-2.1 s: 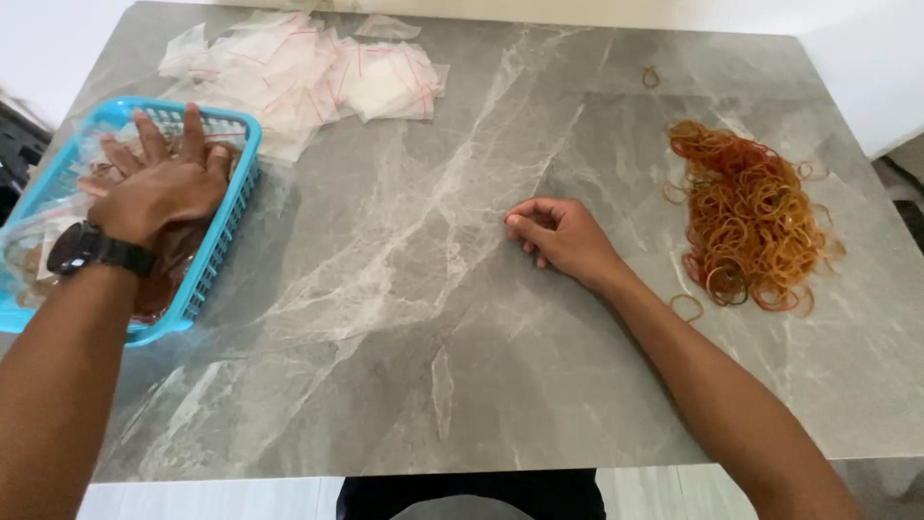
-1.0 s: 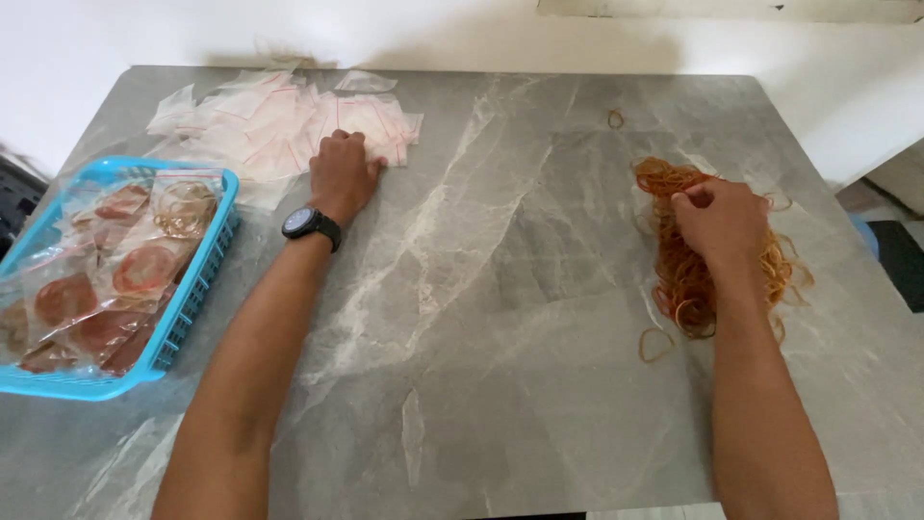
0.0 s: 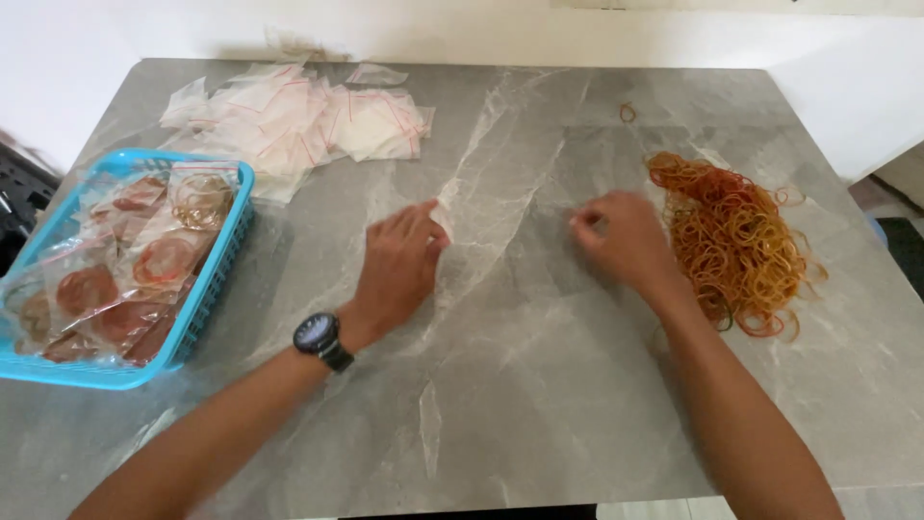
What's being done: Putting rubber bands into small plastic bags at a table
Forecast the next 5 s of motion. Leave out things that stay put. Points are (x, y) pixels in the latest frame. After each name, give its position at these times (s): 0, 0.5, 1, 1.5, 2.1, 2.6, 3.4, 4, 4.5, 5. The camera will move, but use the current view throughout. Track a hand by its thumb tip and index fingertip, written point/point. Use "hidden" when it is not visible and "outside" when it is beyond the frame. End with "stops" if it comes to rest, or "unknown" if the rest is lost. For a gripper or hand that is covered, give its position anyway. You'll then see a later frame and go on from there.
small clear zip bag: (437, 224) (467, 290) (459, 286) (469, 300) (469, 293) (464, 310) (443, 300) (438, 286) stops
small bunch of rubber bands: hidden hidden hidden hidden hidden (528, 267) (519, 275) (497, 272) stops
left hand: (445, 235)/(437, 243) (468, 307)/(462, 305) (450, 280)/(448, 291) (483, 324)/(476, 261) (440, 280)/(444, 271) (483, 340)/(474, 274) (472, 315)/(448, 280) (469, 307)/(445, 273) stops
right hand: (569, 221)/(577, 217) (476, 287)/(469, 290) (467, 296)/(468, 299) (475, 284)/(479, 304) (478, 286)/(485, 297) (464, 306)/(472, 309) (526, 285)/(529, 271) (644, 210)/(664, 214) (512, 265)/(511, 257) (510, 260)/(508, 248)

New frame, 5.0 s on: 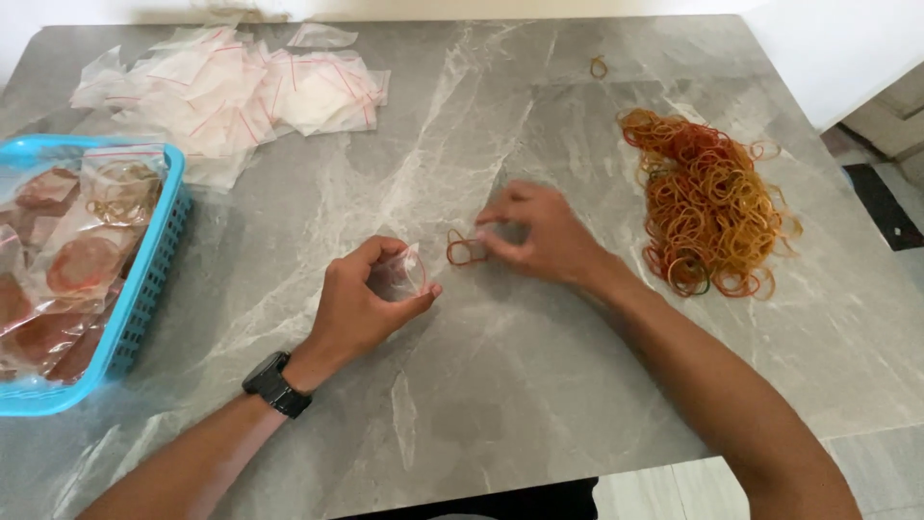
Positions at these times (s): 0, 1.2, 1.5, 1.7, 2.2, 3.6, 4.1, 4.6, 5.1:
right hand: (478, 237)/(476, 223) (521, 198)/(519, 190) (649, 165)/(661, 167) (660, 147)/(655, 149) (476, 274)/(464, 265) (498, 216)/(500, 208) (630, 167)/(650, 165) (609, 143)/(617, 135) (511, 230)/(505, 219)

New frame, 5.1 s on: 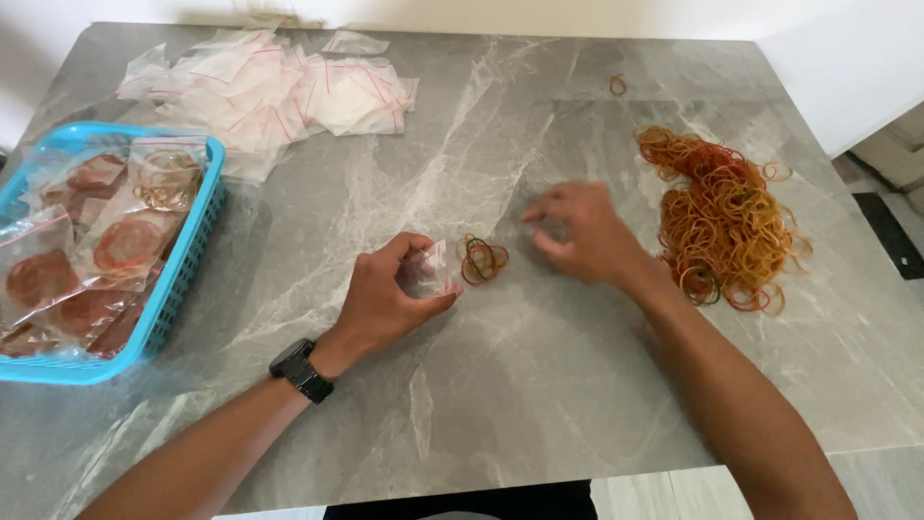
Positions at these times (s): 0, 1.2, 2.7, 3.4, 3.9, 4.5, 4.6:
right hand: (531, 234)/(526, 224) (523, 272)/(501, 254) (490, 255)/(500, 228) (673, 201)/(690, 187) (654, 158)/(660, 171) (491, 235)/(498, 236) (486, 269)/(491, 267)

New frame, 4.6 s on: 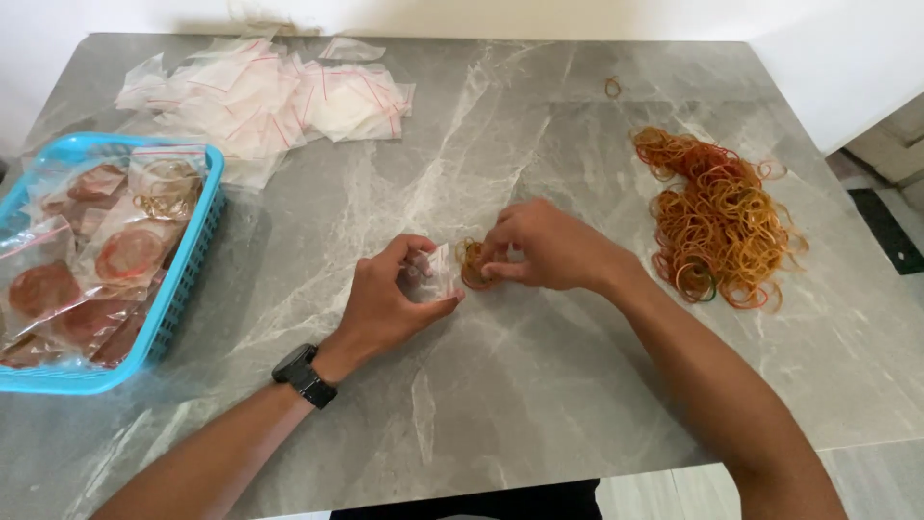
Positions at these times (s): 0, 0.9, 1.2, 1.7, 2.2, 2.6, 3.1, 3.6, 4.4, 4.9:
small bunch of rubber bands: (476, 264) (476, 250) (467, 250) (458, 263) (442, 278) (435, 283) (432, 283) (426, 282) (426, 287) (418, 283)
left hand: (462, 299)/(434, 253) (469, 303)/(435, 248) (466, 305)/(432, 253) (469, 304)/(435, 255) (470, 306)/(444, 263) (472, 305)/(446, 262) (474, 307)/(443, 256) (459, 295)/(442, 265) (468, 305)/(446, 269) (467, 301)/(434, 257)
right hand: (486, 272)/(490, 270) (475, 272)/(478, 267) (468, 268)/(467, 264) (452, 291)/(444, 285) (473, 316)/(426, 302) (484, 302)/(443, 289) (468, 282)/(474, 274) (440, 322)/(419, 306) (450, 348)/(442, 317) (447, 313)/(435, 286)

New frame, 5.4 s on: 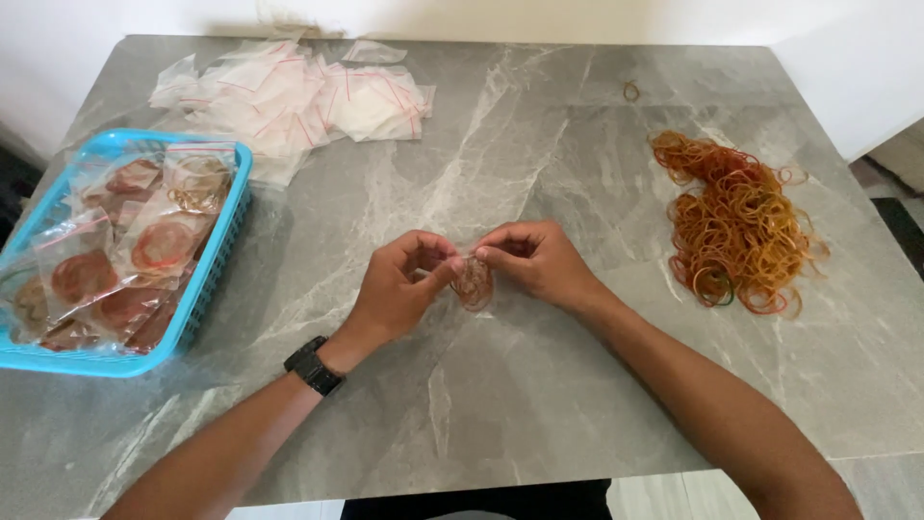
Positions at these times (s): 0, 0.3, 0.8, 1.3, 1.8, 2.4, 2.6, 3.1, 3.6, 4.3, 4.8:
small clear zip bag: (472, 283) (464, 282) (465, 283) (467, 299) (465, 296) (464, 281) (455, 271) (292, 174) (149, 169) (134, 188) (134, 188)
small clear zip bag: hidden hidden hidden hidden hidden hidden hidden hidden hidden (372, 119) (444, 190)
small bunch of rubber bands: (472, 285) (463, 283) (465, 289) (465, 305) (467, 302) (464, 286) (455, 276) (290, 190) (224, 192) (128, 196) (128, 196)
left hand: (466, 263)/(456, 248) (445, 247)/(441, 243) (459, 259)/(452, 247) (464, 268)/(463, 266) (453, 264)/(455, 262) (447, 254)/(447, 256) (444, 247)/(448, 243) (299, 152)/(296, 142) (228, 165)/(146, 188) (382, 132)/(381, 133) (438, 207)/(435, 211)
right hand: (475, 255)/(469, 247) (475, 252)/(472, 238) (475, 257)/(473, 259) (476, 266)/(479, 269) (473, 265)/(470, 264) (481, 255)/(479, 250) (483, 247)/(479, 245) (488, 234)/(482, 241) (478, 241)/(478, 258) (484, 246)/(478, 252) (496, 217)/(483, 225)

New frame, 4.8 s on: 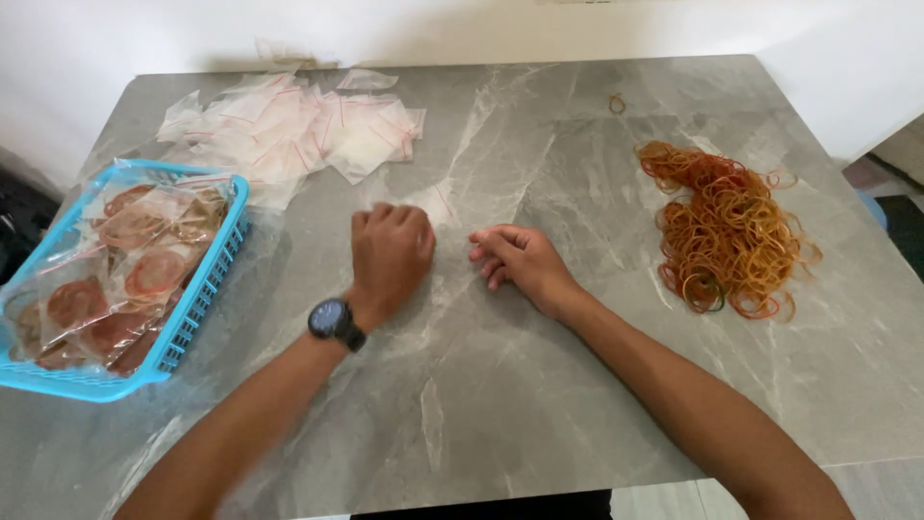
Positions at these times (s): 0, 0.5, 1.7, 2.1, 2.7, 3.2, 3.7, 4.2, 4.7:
small clear zip bag: (430, 209) (452, 263) (462, 269) (460, 269) (446, 275) (448, 279) (445, 272) stops
left hand: (425, 226)/(423, 230) (464, 260)/(457, 266) (470, 283)/(464, 236) (482, 289)/(462, 238) (473, 290)/(454, 248) (475, 287)/(459, 248) (471, 286)/(452, 245) stops
right hand: (480, 233)/(469, 241) (453, 273)/(459, 270) (478, 268)/(474, 239) (477, 260)/(478, 239) (462, 296)/(447, 273) (468, 276)/(448, 253) (467, 286)/(453, 283) (471, 280)/(462, 266) (619, 169)/(619, 164)

